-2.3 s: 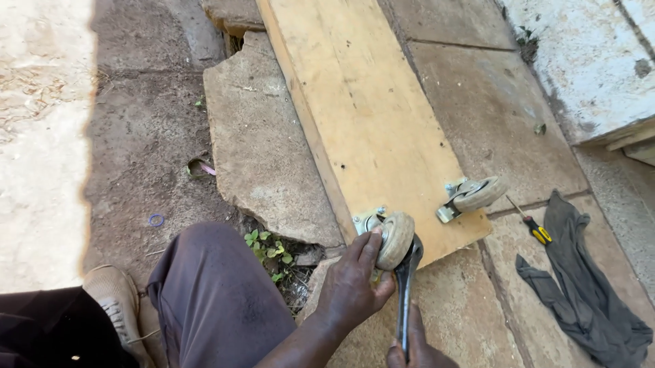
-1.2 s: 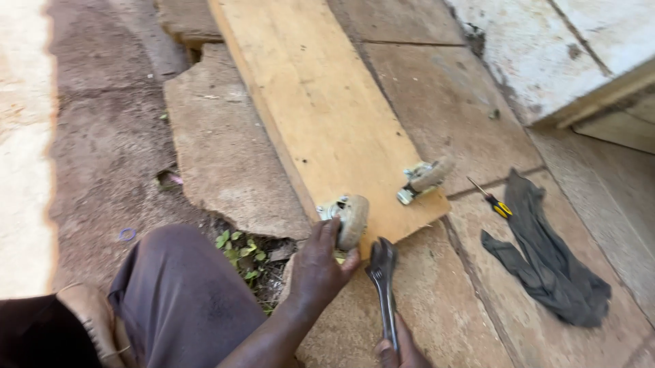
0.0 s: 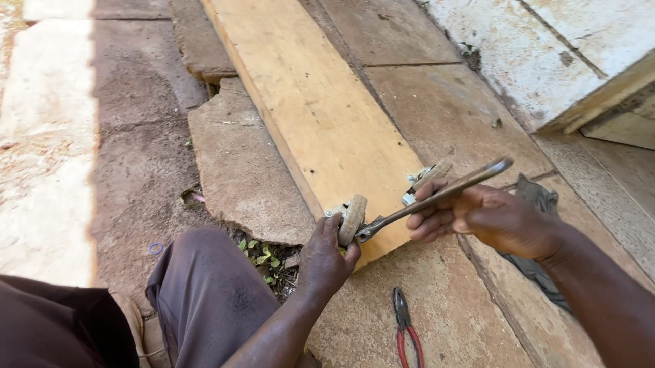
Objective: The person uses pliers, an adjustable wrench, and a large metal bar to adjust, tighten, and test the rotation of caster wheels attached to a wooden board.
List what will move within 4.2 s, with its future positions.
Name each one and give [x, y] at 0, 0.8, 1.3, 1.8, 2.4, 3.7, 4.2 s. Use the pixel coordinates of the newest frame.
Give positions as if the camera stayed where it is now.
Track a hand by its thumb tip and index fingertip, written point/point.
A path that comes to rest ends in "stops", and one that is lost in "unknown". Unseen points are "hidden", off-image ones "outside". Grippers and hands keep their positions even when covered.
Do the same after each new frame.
large steel adjustable wrench: [432, 199] [421, 181] [411, 185] [427, 191] [427, 175] [412, 180] [409, 176]
swivel caster wheel: [350, 220] [339, 208] [340, 209] [343, 214] [347, 217] stops
left hand: [355, 243]/[339, 214] [330, 224]/[332, 198] [349, 233]/[331, 197] [352, 234]/[334, 209] [342, 234]/[337, 210] [366, 235]/[339, 211] [366, 234]/[338, 210]
right hand: [450, 223]/[413, 203] [461, 146]/[441, 167] [446, 154]/[429, 172] [444, 168]/[437, 181] [454, 126]/[443, 154] [434, 135]/[425, 152] [422, 131]/[415, 147]

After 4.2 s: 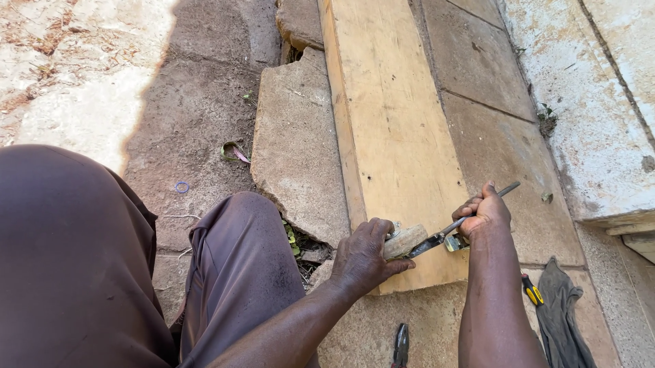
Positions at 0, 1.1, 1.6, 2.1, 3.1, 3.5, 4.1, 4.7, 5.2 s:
large steel adjustable wrench: [461, 221] [479, 216] [450, 224] [486, 223] [545, 334] [454, 365] [402, 361] outside [478, 364]
left hand: [411, 267]/[391, 231] [408, 269]/[396, 226] [412, 268]/[394, 230] [408, 267]/[391, 226] [459, 281]/[442, 248] [430, 283]/[420, 289] [429, 229]/[412, 208] [430, 272]/[402, 256] [426, 272]/[404, 246]
right hand: [494, 182]/[481, 196] [506, 181]/[508, 192] [463, 189]/[465, 198] [510, 177]/[510, 195] outside/[606, 345] [433, 313]/[447, 316] [402, 322]/[389, 341] [435, 306]/[431, 320] [433, 293]/[440, 306]

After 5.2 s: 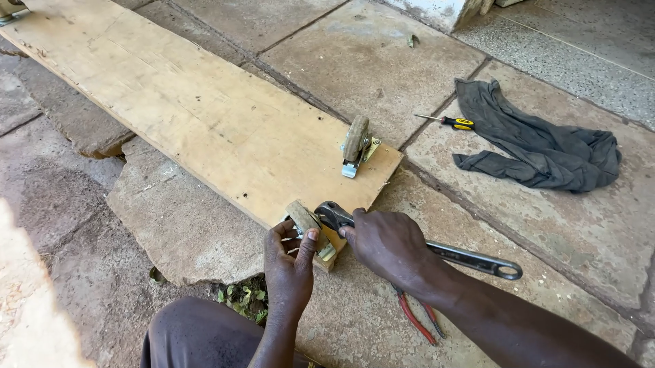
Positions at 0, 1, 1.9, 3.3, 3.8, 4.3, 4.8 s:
large steel adjustable wrench: [420, 245] [418, 242] [412, 254] [396, 270] [403, 269] [403, 272] [390, 291]
right hand: [344, 233]/[362, 233] [350, 225]/[358, 234] [326, 234]/[355, 237] [337, 243]/[349, 246] [335, 239]/[355, 246] [355, 239]/[356, 253] [345, 249]/[348, 257]

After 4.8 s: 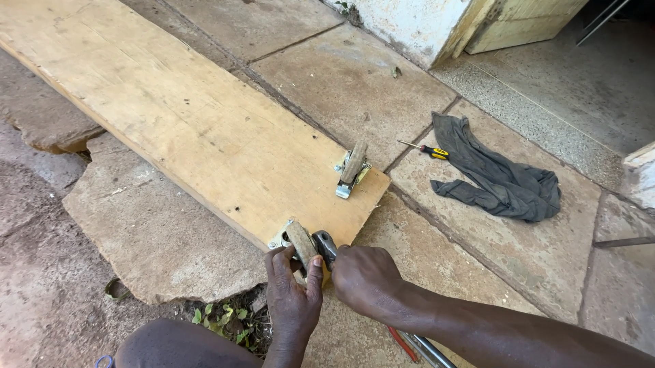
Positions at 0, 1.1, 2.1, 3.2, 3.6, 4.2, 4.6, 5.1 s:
large steel adjustable wrench: [389, 312] [362, 316] [415, 272] [390, 301] [351, 297] [411, 312] [411, 281] [369, 305]
right hand: [345, 270]/[348, 277] [327, 276]/[338, 273] [355, 256]/[368, 268] [346, 266]/[349, 269] [325, 274]/[336, 264] [347, 269]/[360, 280] [351, 265]/[370, 272] [339, 270]/[343, 271]

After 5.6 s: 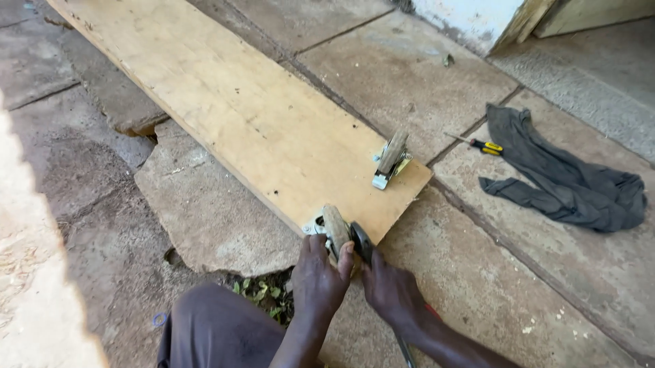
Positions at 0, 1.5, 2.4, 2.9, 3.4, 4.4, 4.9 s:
large steel adjustable wrench: [389, 307] [394, 308] [384, 351] stops
red-handled pliers: [431, 311] [431, 311] [431, 311] [431, 311] [431, 311] [361, 294] [338, 280]
swivel caster wheel: [337, 230] [337, 224] [345, 228] [330, 229] [334, 231] [313, 217] [313, 217]
left hand: [350, 243]/[328, 242] [346, 247]/[327, 237] [330, 235]/[329, 239] [312, 230]/[320, 234] [317, 228]/[321, 232] [304, 222]/[308, 210] [303, 222]/[308, 212]
right hand: [361, 264]/[369, 243] [374, 273]/[379, 264] [407, 283]/[412, 289] [342, 215]/[346, 234] [361, 237]/[361, 243] [379, 305]/[357, 290] [373, 277]/[358, 290]

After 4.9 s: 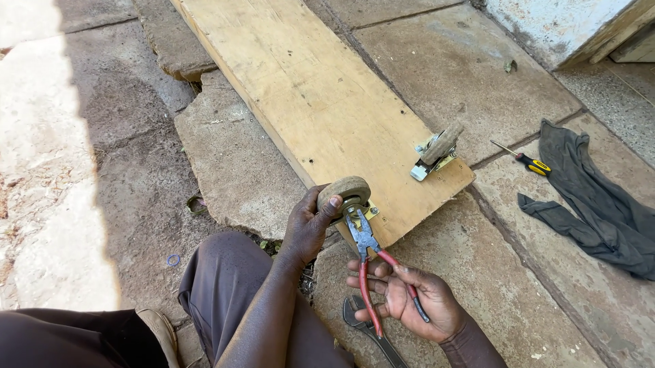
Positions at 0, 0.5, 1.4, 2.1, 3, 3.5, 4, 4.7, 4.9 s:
red-handled pliers: [377, 260] [378, 254] [378, 252] [377, 256] [386, 255] [396, 257] [389, 251] [406, 259] [407, 263]
right hand: [398, 268]/[379, 278] [389, 262]/[389, 279] [391, 267]/[359, 271] [368, 281]/[366, 268] [373, 287]/[373, 268] [383, 281]/[361, 278] [377, 285]/[367, 276] [390, 281]/[365, 280] [392, 281]/[365, 280]

